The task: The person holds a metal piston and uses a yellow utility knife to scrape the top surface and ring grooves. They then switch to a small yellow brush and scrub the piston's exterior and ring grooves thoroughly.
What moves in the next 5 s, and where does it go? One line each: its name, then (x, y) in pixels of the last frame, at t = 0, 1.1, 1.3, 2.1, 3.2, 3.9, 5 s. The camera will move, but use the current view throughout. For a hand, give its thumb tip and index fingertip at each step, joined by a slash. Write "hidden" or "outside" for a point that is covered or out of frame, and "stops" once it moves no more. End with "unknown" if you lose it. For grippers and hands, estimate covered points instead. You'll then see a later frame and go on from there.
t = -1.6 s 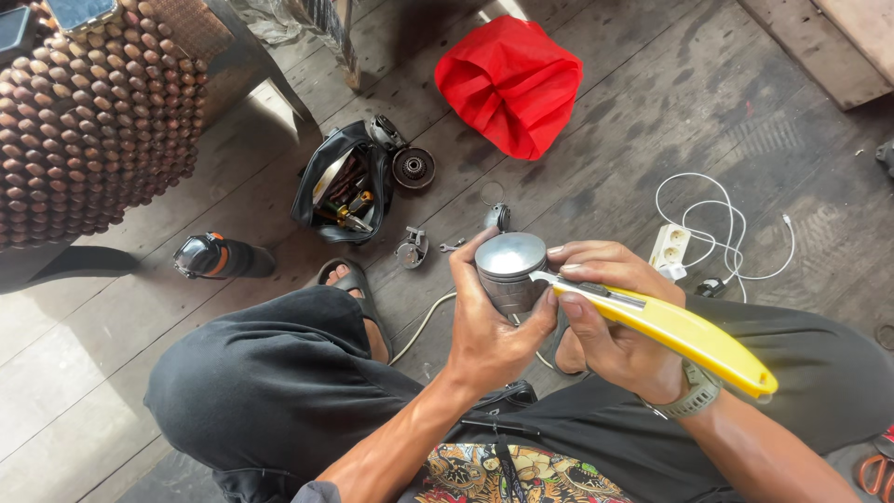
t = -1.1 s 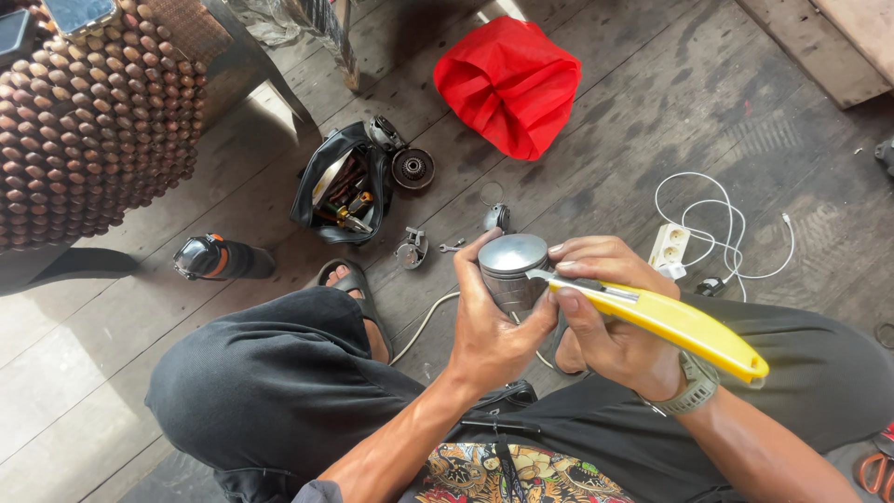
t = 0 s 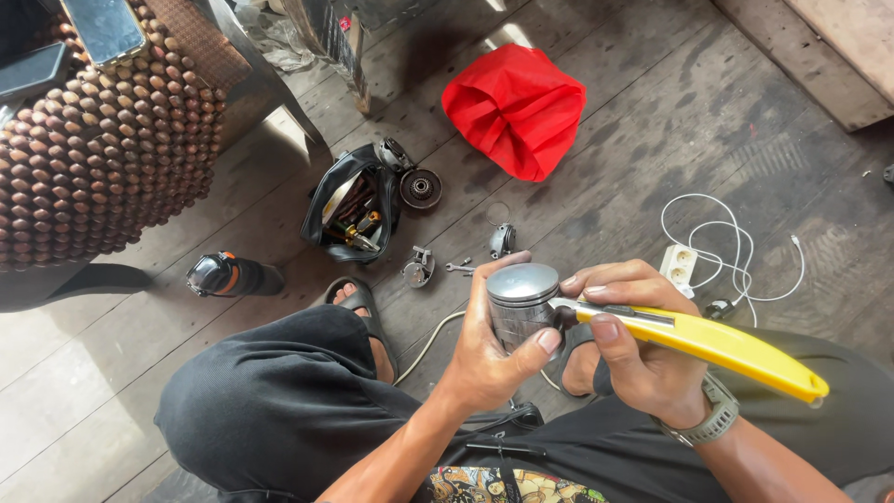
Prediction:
yellow utility knife: (696, 340) (688, 340) (682, 351) (685, 340) (687, 331) (691, 327) (727, 320)
left hand: (553, 336)/(526, 260) (555, 332)/(521, 261) (560, 334)/(525, 261) (556, 332)/(522, 261) (552, 331)/(519, 257) (554, 331)/(521, 255) (540, 348)/(542, 266)
right hand: (600, 321)/(592, 297) (588, 318)/(582, 300) (582, 331)/(578, 307) (586, 320)/(579, 302) (589, 312)/(586, 298) (589, 304)/(588, 295) (634, 317)/(609, 295)

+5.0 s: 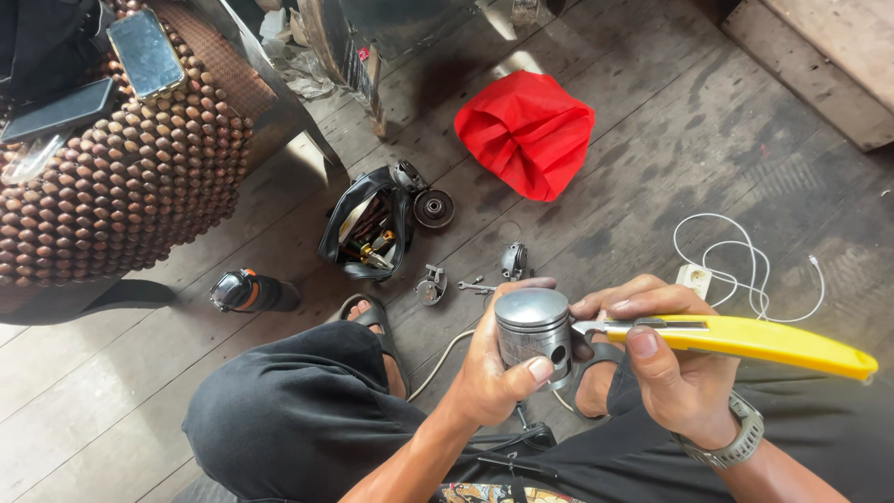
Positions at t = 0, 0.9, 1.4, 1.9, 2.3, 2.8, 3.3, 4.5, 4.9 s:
metal piston: (534, 331) (524, 305) (532, 312) (529, 311) stops
yellow utility knife: (729, 338) (708, 336) (696, 342) (686, 335) (681, 342) (666, 348) (659, 349) (661, 342) (652, 350)
left hand: (549, 364)/(551, 285) (560, 329)/(507, 264) (571, 340)/(506, 273) (569, 335)/(505, 273) (566, 334)/(502, 274) (564, 331)/(489, 275) stops
right hand: (638, 335)/(615, 314) (621, 322)/(641, 293) (607, 330)/(622, 298) (597, 328)/(612, 306) (593, 330)/(602, 310) (580, 338)/(591, 315) (575, 335)/(584, 316) (575, 331)/(580, 312) (571, 336)/(569, 315)

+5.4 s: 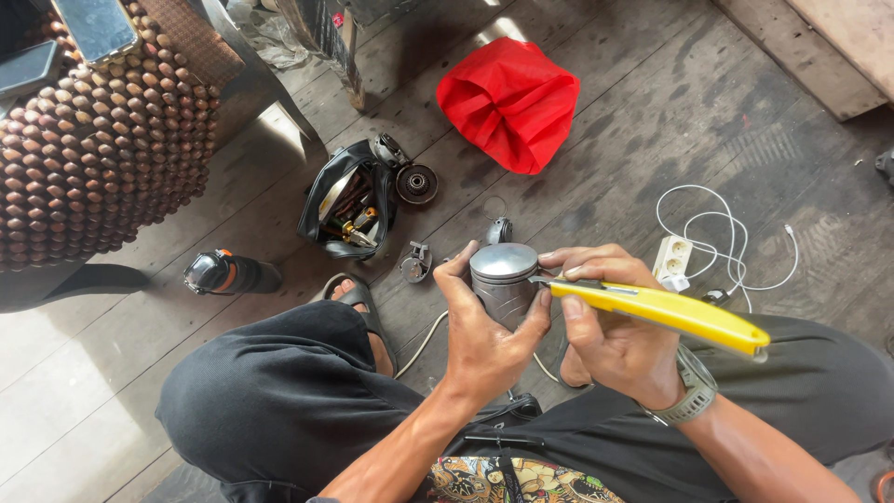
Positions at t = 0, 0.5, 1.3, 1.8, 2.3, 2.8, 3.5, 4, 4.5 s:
metal piston: (506, 281) (506, 281) (503, 281) (506, 283) (504, 284) (505, 285) (516, 296) (521, 288) (517, 288)
yellow utility knife: (654, 307) (652, 314) (634, 328) (625, 334) (640, 334) (650, 331) (709, 301) (704, 307) (695, 305)
left hand: (547, 296)/(476, 252) (549, 297)/(475, 253) (547, 299)/(476, 254) (548, 303)/(478, 255) (550, 303)/(476, 256) (547, 304)/(477, 257) (554, 321)/(497, 257) (544, 307)/(513, 243) (542, 309)/(503, 247)
right hand: (571, 297)/(580, 275) (568, 301)/(576, 280) (553, 309)/(562, 286) (547, 311)/(552, 291) (556, 313)/(567, 293) (565, 310)/(575, 289) (614, 306)/(611, 281) (610, 299)/(614, 272) (612, 294)/(625, 260)

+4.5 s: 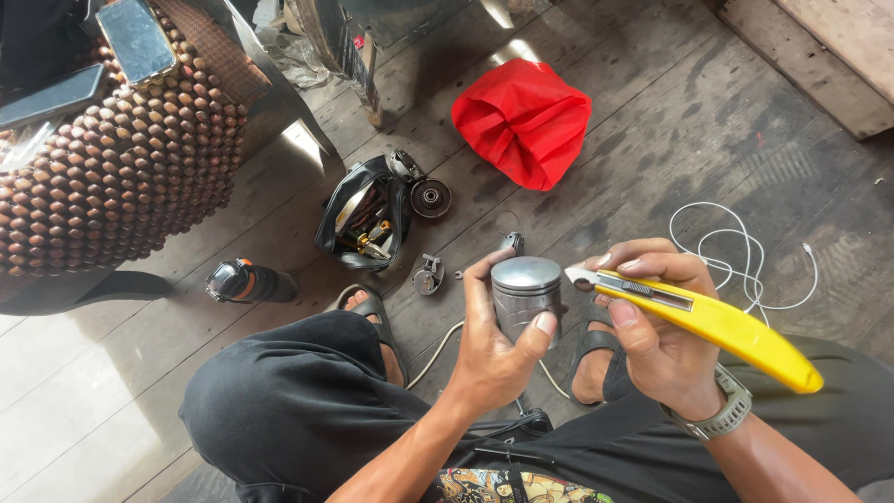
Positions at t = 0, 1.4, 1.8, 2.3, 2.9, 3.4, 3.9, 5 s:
yellow utility knife: (701, 316) (683, 335) (671, 345) (673, 347) (662, 354) (656, 362) (655, 380) (639, 406)
right hand: (619, 304)/(633, 272) (595, 315)/(607, 288) (585, 319)/(600, 296) (584, 324)/(597, 299) (580, 321)/(593, 302) (576, 327)/(591, 308) (574, 338)/(594, 316) (568, 354)/(581, 330)

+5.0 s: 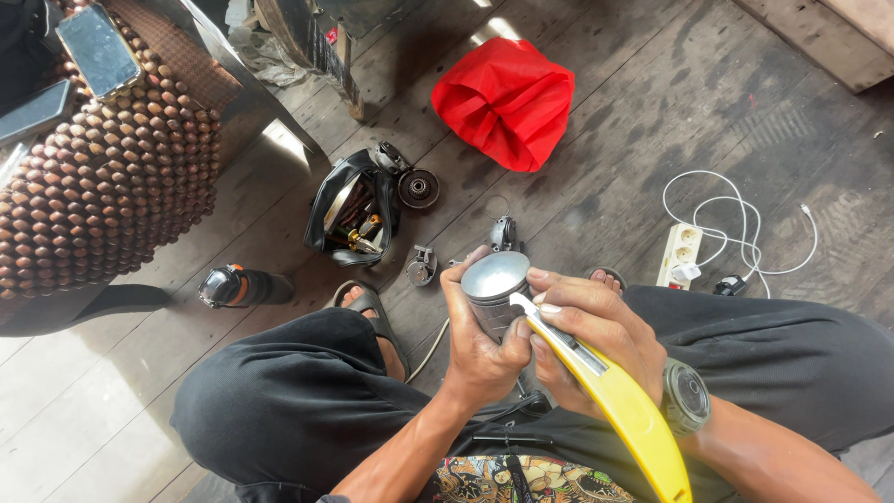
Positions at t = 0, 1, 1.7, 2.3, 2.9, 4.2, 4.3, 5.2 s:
metal piston: (499, 292) (502, 294) (502, 291) (508, 300) (507, 303) (498, 282) (499, 282) (503, 270)
yellow utility knife: (612, 388) (632, 366) (640, 358) (689, 340) (664, 341) (592, 311) (586, 312) (651, 263)
left hand: (526, 320)/(485, 256) (528, 323)/(487, 256) (533, 318)/(485, 253) (533, 327)/(498, 258) (522, 334)/(509, 266) (535, 300)/(467, 245) (535, 300)/(465, 245) (536, 299)/(478, 232)
right hand: (540, 340)/(551, 316) (554, 332)/(567, 308) (555, 328)/(559, 303) (599, 313)/(597, 283) (595, 319)/(593, 279) (565, 290)/(562, 267) (559, 293)/(559, 270) (610, 273)/(593, 252)

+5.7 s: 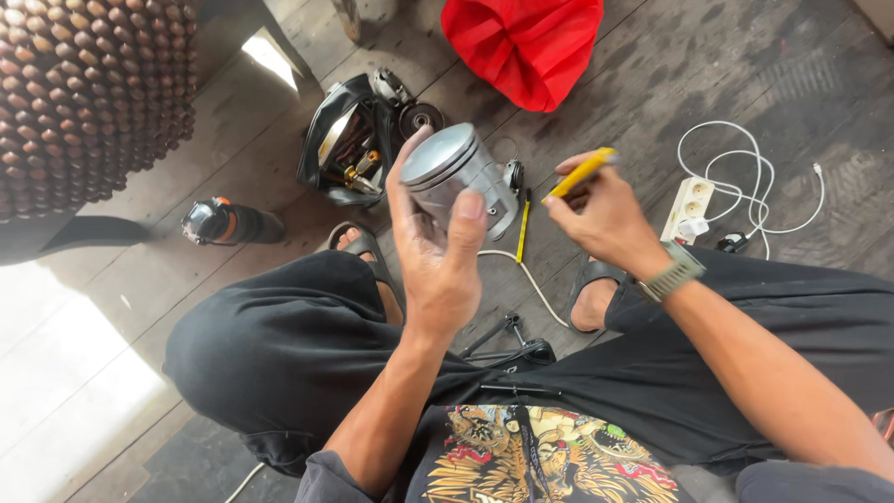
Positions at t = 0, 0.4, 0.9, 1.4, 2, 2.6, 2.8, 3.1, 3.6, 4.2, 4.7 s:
metal piston: (458, 182) (436, 178) (427, 177) (469, 186) (495, 203) (542, 194) (539, 196) (536, 204) (535, 210) (544, 221) (538, 221)
yellow utility knife: (580, 175) (516, 239) (503, 237) (522, 259) (522, 259) hidden hidden hidden hidden hidden hidden
small yellow brush: (524, 228) (524, 228) (524, 228) (553, 212) (605, 95) (652, 112) (703, 74) hidden hidden hidden hidden
left hand: (472, 199)/(420, 128) (430, 181)/(402, 121) (374, 173)/(415, 124) (428, 176)/(458, 126) (441, 178)/(496, 141) (503, 164)/(541, 140) (496, 163)/(535, 139) (490, 165)/(536, 151) (496, 174)/(529, 159) (501, 181)/(542, 171) (498, 182)/(541, 169)
right hand: (551, 199)/(561, 172) (518, 248)/(527, 229) (511, 254)/(521, 235) (546, 235)/(546, 231) (613, 117)/(624, 94) (641, 143)/(635, 128) (628, 163)/(625, 148) (606, 170)/(615, 162) (583, 190)/(597, 202) (583, 203)/(599, 218) (600, 190)/(613, 201)

